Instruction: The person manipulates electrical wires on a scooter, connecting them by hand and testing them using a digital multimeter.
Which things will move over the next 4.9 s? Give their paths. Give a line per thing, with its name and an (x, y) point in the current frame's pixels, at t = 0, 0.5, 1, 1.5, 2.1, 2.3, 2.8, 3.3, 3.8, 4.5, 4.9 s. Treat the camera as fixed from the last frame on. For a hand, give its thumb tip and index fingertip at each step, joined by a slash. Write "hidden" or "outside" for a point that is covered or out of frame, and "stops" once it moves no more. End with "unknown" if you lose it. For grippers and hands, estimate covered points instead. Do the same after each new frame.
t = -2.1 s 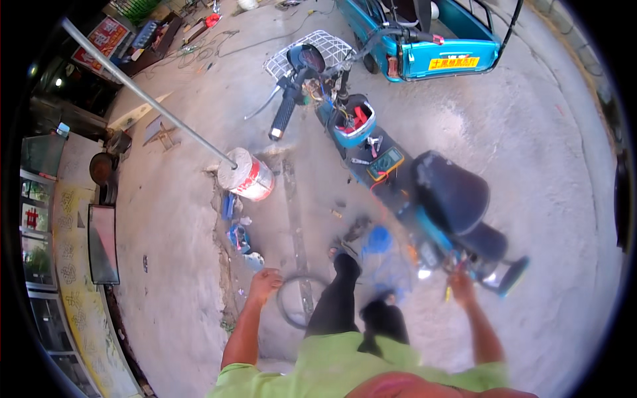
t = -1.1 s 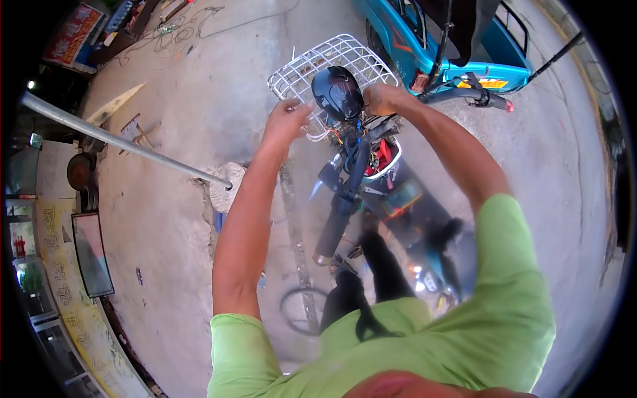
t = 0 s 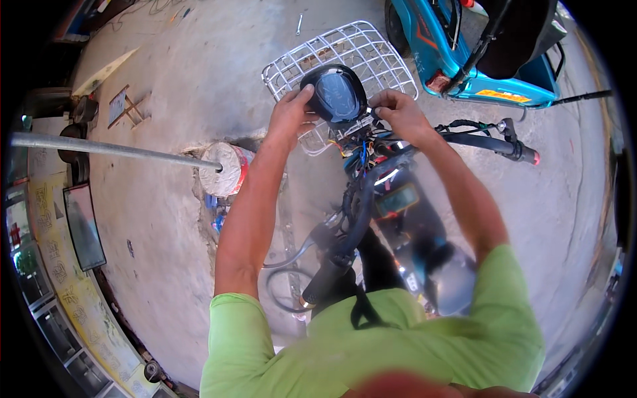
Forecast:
black headlight and dashboard unit: (334, 94) (335, 85) (327, 93) (321, 94) (324, 93) (327, 91) (336, 82) stops
left hand: (311, 86)/(311, 95) (314, 70)/(318, 74) (309, 93)/(308, 77) (299, 89)/(306, 82) (302, 84)/(310, 80) (300, 81)/(313, 81) (311, 115)/(312, 108) (333, 129)/(334, 128) (323, 127)/(324, 130) (337, 135)/(336, 137) (331, 134)/(332, 135)
right hand: (378, 112)/(371, 105) (382, 96)/(377, 89) (369, 108)/(367, 112) (366, 119)/(367, 118) (369, 107)/(366, 117) (371, 105)/(368, 116) (379, 95)/(374, 106) stops

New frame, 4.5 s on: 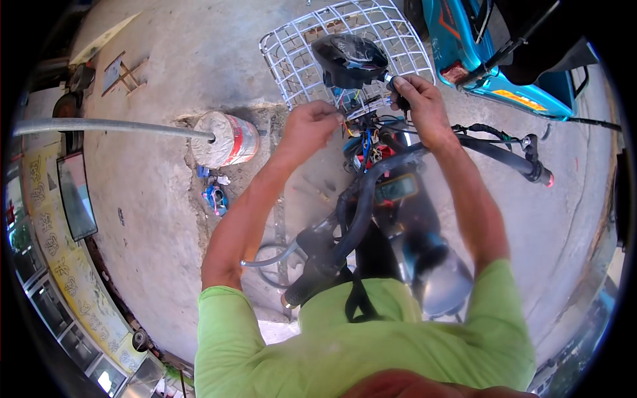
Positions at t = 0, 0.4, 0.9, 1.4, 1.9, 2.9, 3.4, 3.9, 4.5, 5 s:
black headlight and dashboard unit: (349, 60) (346, 63) (341, 65) (337, 70) (337, 70) (334, 71) (329, 74) (320, 77) (321, 77) (319, 66)
left hand: (339, 118)/(338, 120) (333, 116)/(334, 117) (336, 121)/(339, 122) (341, 123)/(346, 128) (343, 126)/(340, 130) (306, 95)/(307, 97) (299, 70)/(311, 86) (296, 73)/(302, 70) (305, 80)/(300, 70) (290, 72)/(276, 64)
right hand: (396, 79)/(389, 88) (394, 81)/(388, 90) (391, 82)/(387, 95) (388, 84)/(387, 99) (387, 86)/(384, 97) (386, 86)/(382, 98) (378, 99)/(374, 104) (376, 101)/(374, 96) (375, 100)/(377, 102) (372, 101)/(373, 92)

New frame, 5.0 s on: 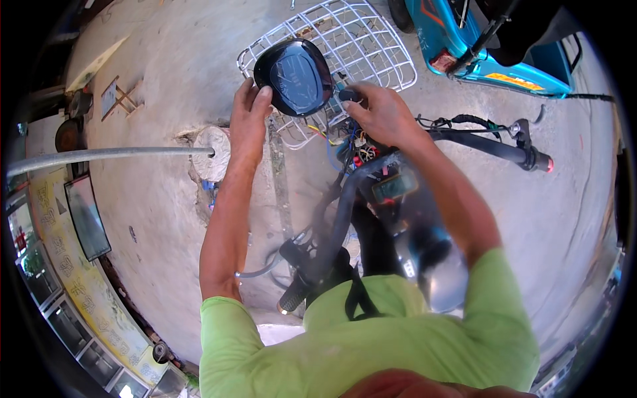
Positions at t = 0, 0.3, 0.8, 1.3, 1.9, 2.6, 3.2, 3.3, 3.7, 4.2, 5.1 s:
left hand: (265, 87)/(254, 79) (231, 144)/(236, 134) (258, 286)/(260, 285) (267, 289)/(268, 285) (307, 321)/(305, 316) (363, 295)/(364, 290) (423, 296)/(429, 297) (423, 294)/(431, 294) (422, 289)/(426, 291) (424, 291)/(428, 290) (443, 284)/(456, 287)
right hand: (351, 104)/(352, 95) (384, 125)/(382, 102) (443, 317)/(443, 308) (412, 340)/(411, 335) (434, 311)/(436, 305) (436, 301)/(436, 299) (436, 304)/(436, 302) (437, 303)/(437, 300) stops

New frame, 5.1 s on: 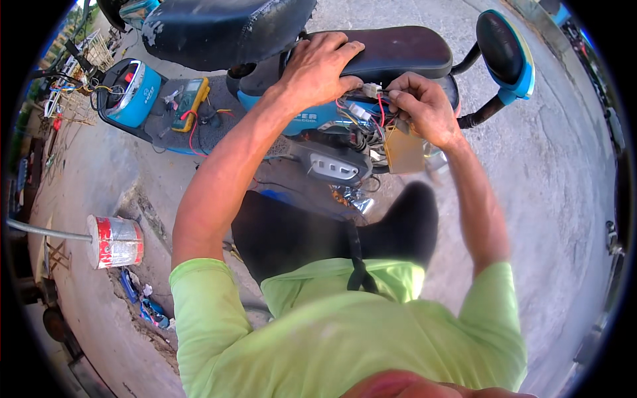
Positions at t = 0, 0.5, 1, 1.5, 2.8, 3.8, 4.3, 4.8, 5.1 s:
black passenger seat cushion: (376, 54) (376, 54) (376, 54) (376, 54) (372, 58) (366, 42) (378, 42) (381, 33) (368, 38)
left hand: (352, 78)/(359, 44) (354, 72)/(352, 49) (341, 62)/(350, 49) (335, 67)/(343, 56) (317, 99)/(316, 85) (312, 99)/(313, 84) (334, 94)/(341, 69) (369, 59)/(366, 24) (375, 54)/(363, 18)
right hand: (393, 94)/(389, 97) (397, 98)/(393, 96) (369, 91)/(377, 86) (394, 93)/(395, 90) (414, 73)/(401, 72) (427, 57)/(424, 41) (425, 62)/(422, 45) (401, 69)/(396, 62) (357, 79)/(351, 69)

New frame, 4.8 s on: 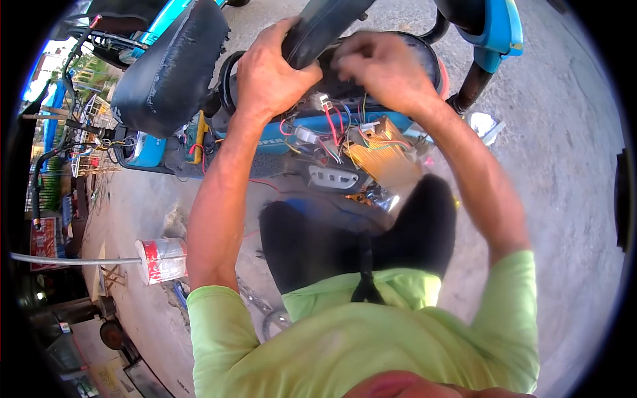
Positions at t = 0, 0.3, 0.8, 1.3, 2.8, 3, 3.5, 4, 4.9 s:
wire bundle with white connectors: (322, 107) (322, 107) (332, 96) (329, 99) (326, 100) (331, 99) (332, 99) (323, 94) (331, 92)
black passenger seat cushion: (326, 22) (311, 34) (292, 41) hidden (300, 44) (303, 42) (306, 38) (307, 35) (312, 34)
left hand: (314, 60)/(297, 22) (315, 54)/(292, 17) stops
right hand: (348, 61)/(347, 52) (308, 88)/(308, 75) (307, 77)/(314, 68) (304, 74)/(307, 70) (320, 45)/(326, 47) (322, 57)/(324, 53) (315, 94)/(311, 73) (324, 78)/(318, 71) (315, 81)/(315, 63)

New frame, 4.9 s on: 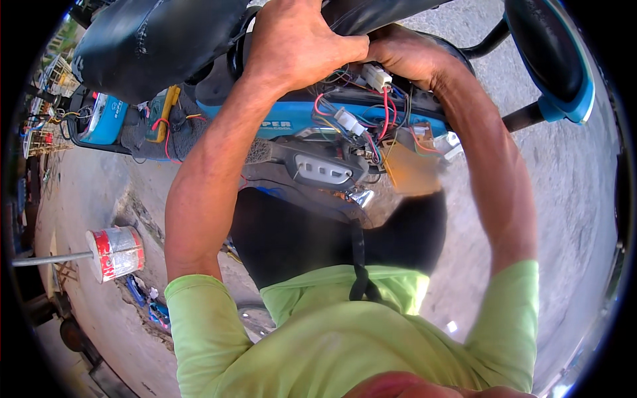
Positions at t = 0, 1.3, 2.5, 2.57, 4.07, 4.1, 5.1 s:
wire bundle with white connectors: (375, 83) (375, 96) (369, 91) (368, 92) (331, 94) (337, 95) (413, 91)
black passenger seat cushion: (366, 13) (364, 13) (383, 10) (383, 11) (349, 3) (349, 4) (386, 22)
yellow and green digital multimeter: (162, 114) (162, 114) (162, 114) (162, 114) (162, 114) (162, 114) (166, 100)
left hand: (369, 35)/outside (362, 35)/outside (363, 46)/outside (362, 45)/outside (322, 44)/(311, 4) (331, 45)/(321, 5) (169, 120)/(146, 120)
right hand: (345, 64)/(339, 44) (349, 76)/(345, 71) (350, 76)/(340, 61) (350, 76)/(341, 60) (331, 73)/(323, 53) (328, 75)/(320, 57) (395, 63)/(395, 60)

